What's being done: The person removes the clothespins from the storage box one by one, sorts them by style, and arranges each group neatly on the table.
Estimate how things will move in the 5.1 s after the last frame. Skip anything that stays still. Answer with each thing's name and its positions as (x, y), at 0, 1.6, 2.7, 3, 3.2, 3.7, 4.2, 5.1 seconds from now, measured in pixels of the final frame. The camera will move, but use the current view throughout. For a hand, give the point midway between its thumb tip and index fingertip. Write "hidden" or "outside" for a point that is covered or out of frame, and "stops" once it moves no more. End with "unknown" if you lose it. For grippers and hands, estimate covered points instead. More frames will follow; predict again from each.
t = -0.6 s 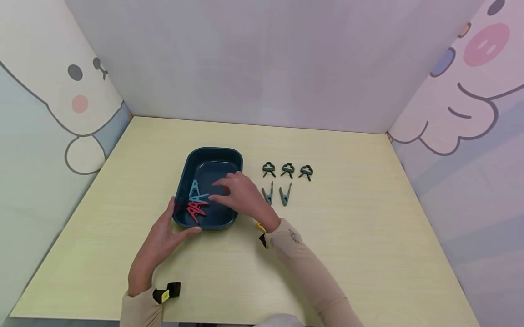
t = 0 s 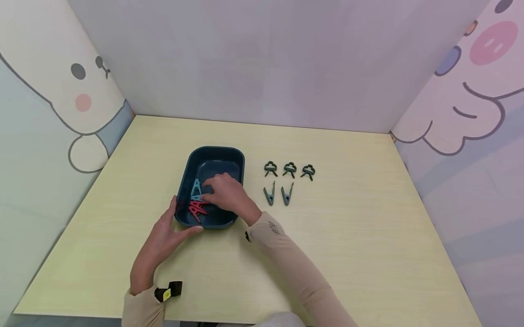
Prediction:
light blue clothespin: (199, 198) (200, 197) (201, 196) (201, 196) (201, 195) (200, 192) (201, 191) (233, 191)
right hand: (199, 194) (205, 200) (207, 198) (208, 197) (207, 198) (205, 197) (207, 196) (240, 199)

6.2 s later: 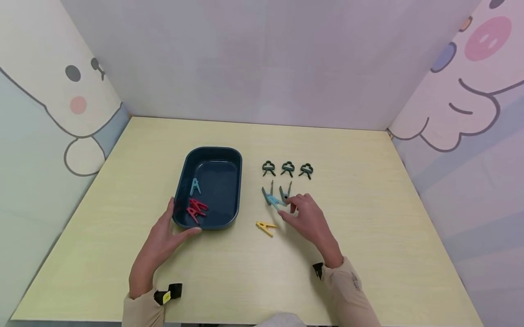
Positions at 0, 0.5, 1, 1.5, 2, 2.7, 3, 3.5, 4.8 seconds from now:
light blue clothespin: (274, 203) (285, 215) (286, 222) stops
right hand: (282, 212) (291, 223) (292, 232) (289, 228) (262, 208) (216, 204) (205, 205) (200, 213) (202, 216)

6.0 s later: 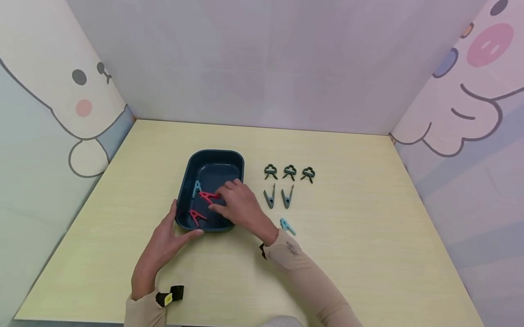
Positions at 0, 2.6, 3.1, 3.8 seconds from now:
red clothespin: (209, 197) (304, 226) stops
right hand: (212, 204) (309, 239) (296, 226) (235, 208)

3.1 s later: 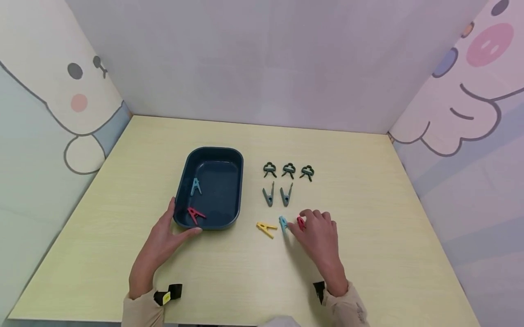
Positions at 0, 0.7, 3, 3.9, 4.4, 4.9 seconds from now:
red clothespin: (195, 214) (195, 214) (194, 213) (195, 211) (196, 208) (208, 201)
right hand: (295, 224) (234, 206) (199, 223) (199, 219) (200, 217) (213, 211)

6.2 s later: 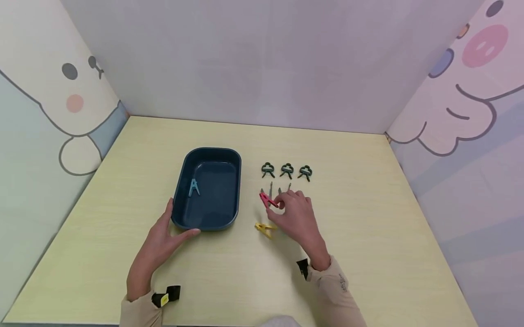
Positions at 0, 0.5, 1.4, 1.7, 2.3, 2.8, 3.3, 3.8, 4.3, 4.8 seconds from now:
red clothespin: (267, 201) (297, 211) (316, 224) stops
right hand: (271, 211) (301, 220) (321, 234) (321, 233) (291, 209) (237, 197) (211, 189) (199, 189) (188, 187) (191, 189)

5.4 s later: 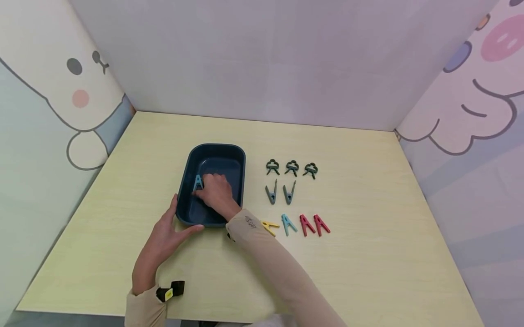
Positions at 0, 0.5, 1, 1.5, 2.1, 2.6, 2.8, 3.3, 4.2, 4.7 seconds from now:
light blue clothespin: (198, 183) (198, 182) (198, 182) (198, 182) (200, 181) (201, 180) (201, 178) (202, 176) (234, 177) (268, 183)
right hand: (195, 193) (194, 187) (194, 184) (196, 183) (200, 186) (201, 186) (200, 184) (202, 185) (236, 186) (269, 191)

